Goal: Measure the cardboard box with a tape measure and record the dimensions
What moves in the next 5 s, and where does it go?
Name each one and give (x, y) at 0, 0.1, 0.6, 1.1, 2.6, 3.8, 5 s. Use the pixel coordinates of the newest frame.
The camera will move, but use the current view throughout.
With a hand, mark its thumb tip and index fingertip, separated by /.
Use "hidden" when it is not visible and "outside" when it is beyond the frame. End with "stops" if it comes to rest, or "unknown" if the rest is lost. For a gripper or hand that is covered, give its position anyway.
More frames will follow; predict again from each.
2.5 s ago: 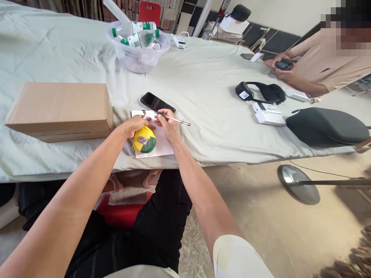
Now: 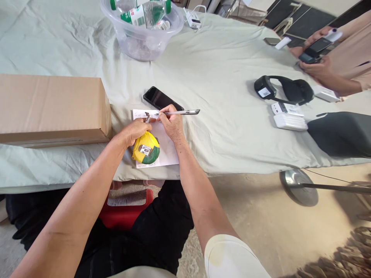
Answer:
ballpoint pen: (177, 113) (177, 112) (176, 113) (179, 113) (179, 113) (179, 113) (188, 112)
left hand: (152, 132)/(154, 124) (153, 132)/(154, 124) (153, 132)/(152, 125) (153, 132)/(154, 126) (152, 131)/(154, 125) (154, 132)/(156, 125) (146, 122)/(149, 127)
right hand: (160, 113)/(161, 115) (160, 113)/(160, 116) (160, 114)/(160, 116) (162, 113)/(163, 116) (162, 114)/(162, 116) (164, 114)/(164, 115) (170, 108)/(171, 112)

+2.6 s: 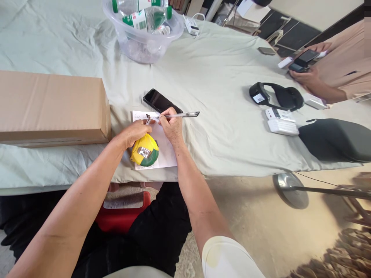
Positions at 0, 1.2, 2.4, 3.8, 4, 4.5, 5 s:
yellow and green tape measure: (145, 151) (145, 151) (141, 153) outside outside outside (44, 258)
ballpoint pen: (178, 115) (178, 116) (187, 115) (153, 255) (151, 252) (173, 228) (104, 96)
left hand: (152, 133)/(154, 127) (154, 134)/(155, 126) (146, 123)/(149, 128) (138, 252)/(134, 264) (133, 254)/(127, 248) (123, 254)/(123, 253) (38, 219)/(48, 211)
right hand: (162, 116)/(162, 118) (164, 116)/(164, 117) (169, 110)/(170, 114) (125, 244)/(125, 240) (121, 241)/(124, 234) (134, 212)/(140, 204) (76, 90)/(111, 79)

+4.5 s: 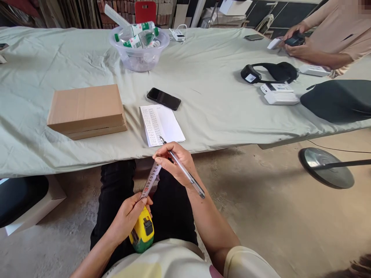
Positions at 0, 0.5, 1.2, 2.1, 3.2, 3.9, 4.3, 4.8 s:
yellow and green tape measure: (142, 230) (100, 197) (111, 190) (115, 175) (113, 169) (111, 164) (112, 162) (115, 161)
ballpoint pen: (183, 167) (122, 95) (121, 126) (124, 133) (119, 133) (119, 120) stops
brown cardboard box: (88, 111) (88, 111) (81, 123) (86, 129) (86, 127) (85, 119) stops
left hand: (151, 198)/(151, 205) (95, 170)/(97, 172) (107, 161)/(110, 165) (108, 148)/(106, 152) (106, 146)/(104, 143) (101, 141)/(100, 148) (102, 138)/(107, 144) (105, 138)/(108, 142)
right hand: (154, 160)/(157, 157) (107, 92)/(125, 84) (105, 123)/(117, 102) (108, 132)/(120, 108) (97, 131)/(120, 111) (99, 116)/(119, 107) (98, 117)/(119, 108) (104, 112)/(118, 110)

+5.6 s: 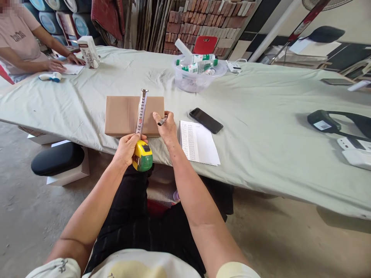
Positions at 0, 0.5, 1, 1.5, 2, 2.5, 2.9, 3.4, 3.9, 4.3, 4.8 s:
yellow and green tape measure: (143, 156) (125, 162) (113, 167) (100, 161) (98, 159) (93, 147) (93, 143) (92, 141) (92, 141) (94, 146) (116, 176)
ballpoint pen: (163, 120) (195, 123) (188, 157) (184, 156) (184, 158) (187, 148) (188, 145) (185, 143) (184, 141) (186, 138) (175, 137)
brown cardboard box: (135, 117) (145, 120) stops
left hand: (144, 134)/(145, 138) (136, 143)/(136, 148) (130, 155)/(127, 159) (120, 150)/(117, 149) (116, 150)/(111, 146) (112, 139)/(113, 133) (114, 134)/(117, 128) (114, 132)/(118, 128) (114, 131)/(116, 130) (113, 136)/(111, 135) (121, 156)/(121, 158)
right hand: (154, 113)/(162, 115) (184, 111)/(183, 114) (168, 147)/(170, 142) (169, 145)/(172, 142) (167, 149)/(172, 145) (173, 137)/(181, 136) (174, 133)/(180, 131) (171, 132)/(176, 130) (169, 136)/(174, 131) (169, 141)/(177, 122) (163, 130)/(163, 125)

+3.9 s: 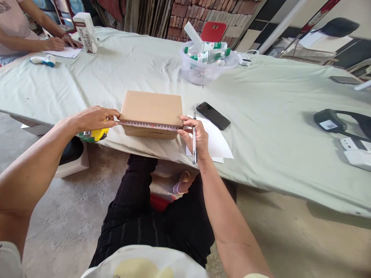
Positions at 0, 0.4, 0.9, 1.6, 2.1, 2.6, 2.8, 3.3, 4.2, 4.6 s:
yellow and green tape measure: (94, 134) (97, 140) (121, 172) (141, 192) (146, 188) (149, 185) (147, 184) (157, 173) (192, 136) (190, 139)
ballpoint pen: (194, 137) (196, 134) (184, 133) (185, 116) (186, 112) (187, 112) (182, 114) (203, 133) (237, 124) (233, 127)
brown cardboard box: (151, 114) (151, 114) (151, 114) (146, 114) (146, 112) (146, 111) (143, 111) stops
left hand: (118, 125)/(119, 123) (117, 130)/(114, 129) (126, 152)/(125, 153) (144, 163)/(144, 169) (149, 162)/(149, 167) (150, 161)/(150, 165) (146, 159)/(147, 162) (161, 149)/(160, 153) (209, 120)/(210, 122) (206, 124)/(206, 125)
right hand: (178, 131)/(183, 126) (177, 137)/(187, 116) (171, 125)/(171, 120) (173, 105)/(175, 104) (173, 100)/(174, 101) (174, 99)/(174, 100) (171, 102)/(173, 101) (200, 115)/(195, 111) (217, 115)/(215, 118) (216, 119)/(215, 123)

